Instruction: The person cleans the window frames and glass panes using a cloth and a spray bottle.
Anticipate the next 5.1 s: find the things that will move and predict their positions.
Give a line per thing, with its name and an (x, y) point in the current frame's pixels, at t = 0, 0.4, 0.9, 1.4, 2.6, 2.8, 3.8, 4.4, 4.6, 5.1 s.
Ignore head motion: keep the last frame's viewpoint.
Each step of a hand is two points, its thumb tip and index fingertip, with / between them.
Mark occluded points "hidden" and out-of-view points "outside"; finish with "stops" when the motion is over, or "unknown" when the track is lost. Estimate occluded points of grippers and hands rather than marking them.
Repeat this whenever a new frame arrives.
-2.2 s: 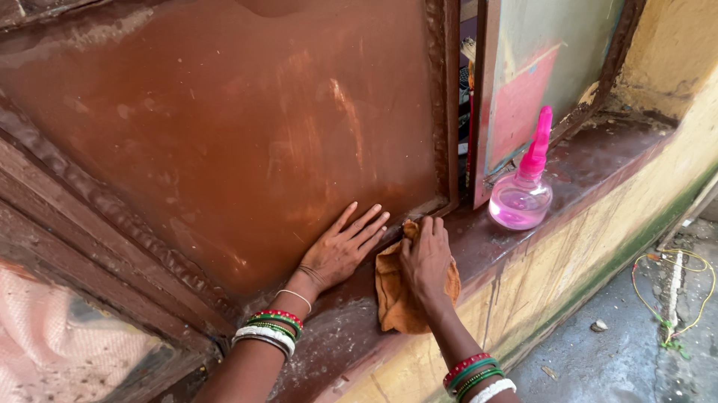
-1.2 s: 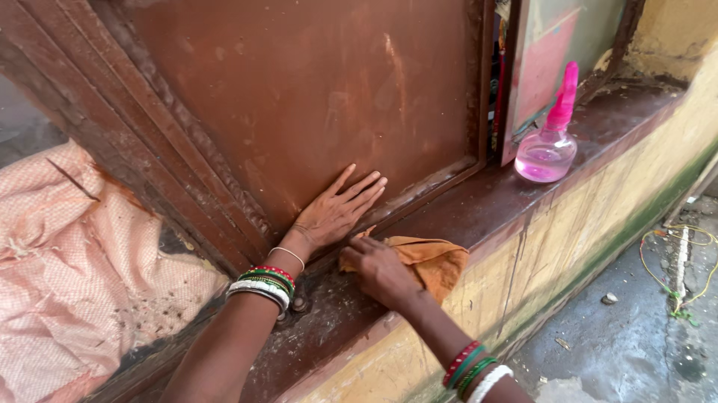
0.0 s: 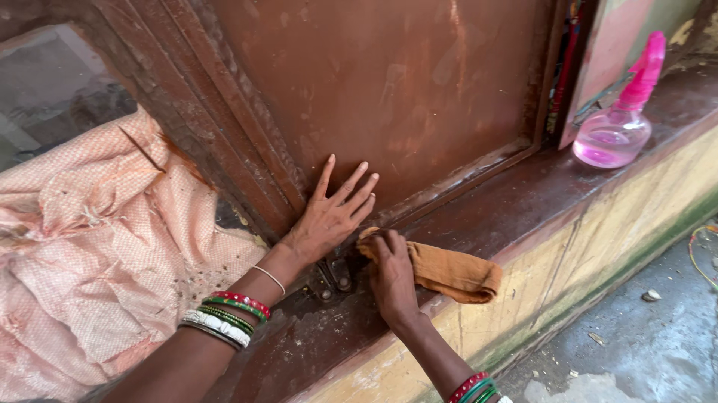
orange-brown cloth: (441, 269) (434, 270) (436, 271) (438, 273) (443, 281) (441, 279) (453, 286) (466, 284) (424, 276) (446, 264)
left hand: (346, 214)/(373, 195) (360, 216)/(382, 190) (361, 215)/(381, 192) (366, 219)/(380, 196) (369, 248)/(388, 222) (361, 250)/(372, 223) (378, 257)/(375, 231) stops
right hand: (376, 266)/(362, 247) (369, 269)/(349, 254) (368, 273)/(350, 256) (365, 271)/(354, 260) (374, 304)/(361, 298) (369, 293)/(361, 285) (401, 328)/(380, 328) (425, 335)/(408, 339) (420, 279)/(402, 282) (423, 219)/(415, 214)

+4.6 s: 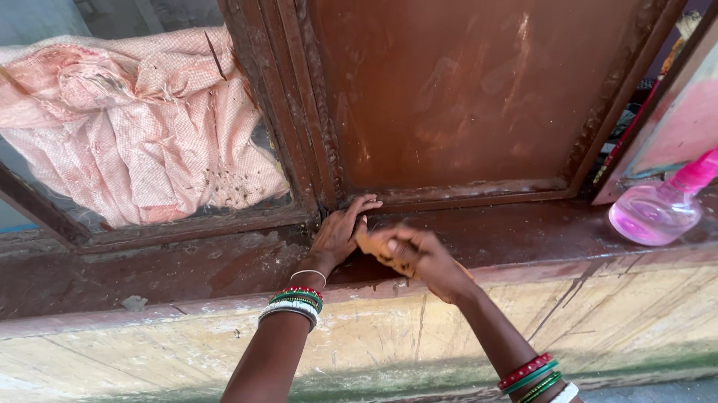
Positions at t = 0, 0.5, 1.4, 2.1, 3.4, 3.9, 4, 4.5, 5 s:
orange-brown cloth: (389, 247) (423, 255) (424, 248) (414, 219) (432, 227) (455, 233) (462, 230) (440, 240) (403, 246)
right hand: (385, 248)/(369, 244) (421, 208)/(416, 202) (427, 230)/(432, 203) (445, 231)/(448, 217) (394, 247)/(413, 202) (421, 263)/(433, 232) (431, 252)/(445, 227) (411, 267)/(421, 243) (368, 267)/(382, 256)

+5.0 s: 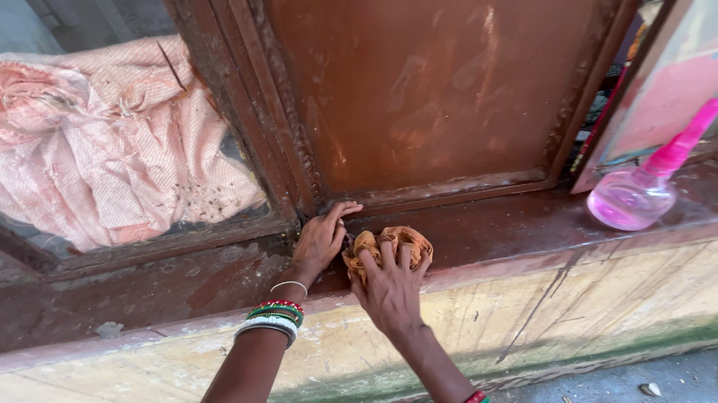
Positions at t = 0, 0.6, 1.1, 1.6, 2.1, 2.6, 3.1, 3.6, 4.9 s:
orange-brown cloth: (387, 251) (378, 238) (406, 232) (458, 218) (472, 211) (512, 214) (519, 215) (499, 213) (386, 231)
right hand: (353, 275)/(367, 263) (347, 269)/(353, 235) (384, 266)/(386, 222) (424, 231)/(436, 203) (447, 226)/(456, 204) (480, 223)/(495, 202) (496, 223)/(508, 203) (471, 229)/(475, 209) (369, 256)/(364, 229)

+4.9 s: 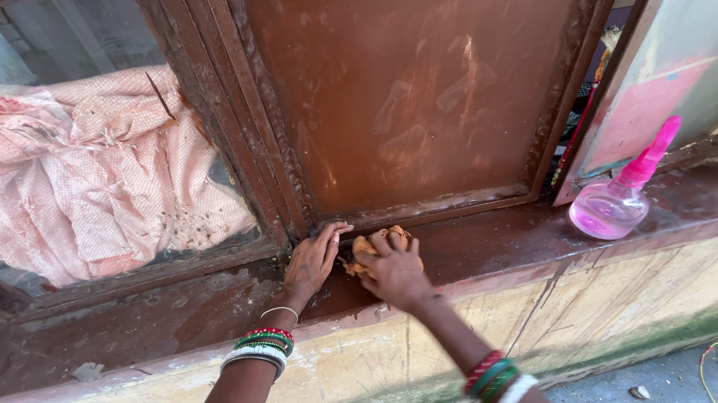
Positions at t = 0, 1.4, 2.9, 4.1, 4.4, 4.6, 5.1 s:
orange-brown cloth: (379, 250) (421, 249) (493, 230) (500, 214) (512, 227) (506, 217) (514, 219)
left hand: (338, 235)/(345, 224) (338, 235)/(343, 223) (466, 240)/(471, 211) (470, 249)/(469, 209) (470, 248)/(468, 208) (471, 248)/(470, 211) (471, 246)/(471, 217)
right hand: (363, 275)/(356, 249) (408, 271)/(408, 252) (467, 249)/(468, 224) (490, 235)/(494, 212) (500, 249)/(504, 227) (496, 237)/(501, 212) (507, 238)/(511, 210)

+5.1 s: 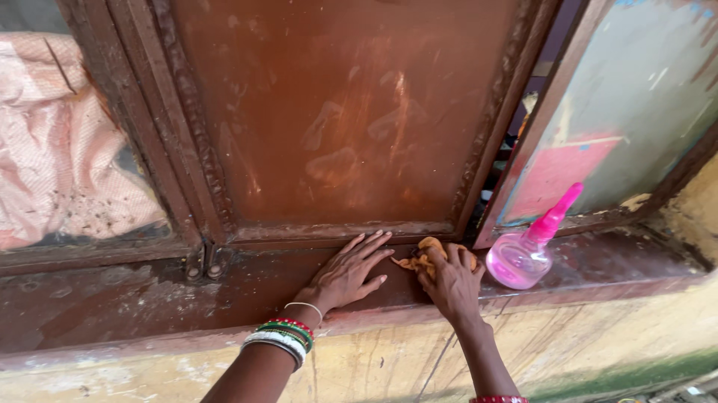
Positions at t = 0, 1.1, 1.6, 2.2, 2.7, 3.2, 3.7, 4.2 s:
orange-brown cloth: (432, 257) (450, 294) (488, 305) (466, 308) (430, 312) (441, 312) (421, 313) (419, 316)
left hand: (384, 278)/(390, 249) (381, 273)/(392, 249) (382, 272)/(393, 252) (384, 274)/(395, 253) (382, 275)/(393, 253) (382, 275)/(391, 253) (363, 298)/(382, 272) (365, 297)/(381, 272)
right hand: (423, 274)/(431, 248) (422, 311)/(445, 275) (479, 304)/(505, 301) (453, 309)/(484, 306) (417, 315)/(453, 310) (431, 312)/(462, 303) (407, 314)/(443, 315) (419, 309)/(446, 317)

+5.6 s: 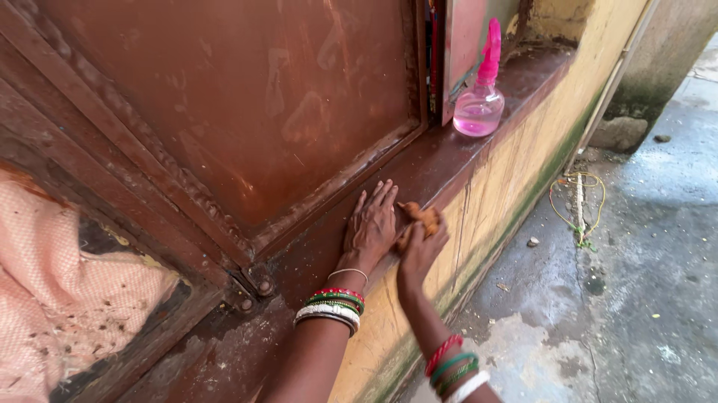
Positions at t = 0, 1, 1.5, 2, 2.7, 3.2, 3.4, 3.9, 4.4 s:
orange-brown cloth: (418, 222) (362, 287) (368, 273) (364, 278) (369, 273) (361, 280) (364, 279) (314, 339) (321, 323)
left hand: (393, 209)/(392, 186) (349, 254)/(359, 227) (347, 253)/(357, 228) (346, 251)/(358, 229) (346, 250)/(358, 227) (343, 256)/(356, 232) (319, 295)/(335, 263) (290, 312)/(316, 273) (283, 315)/(315, 276)
right hand: (417, 225)/(433, 213) (359, 283)/(383, 258) (364, 283)/(383, 264) (360, 281)/(380, 264) (365, 277)/(387, 261) (357, 283)/(381, 264) (361, 281)/(384, 262) (308, 337)/(333, 309) (320, 329)/(346, 305)

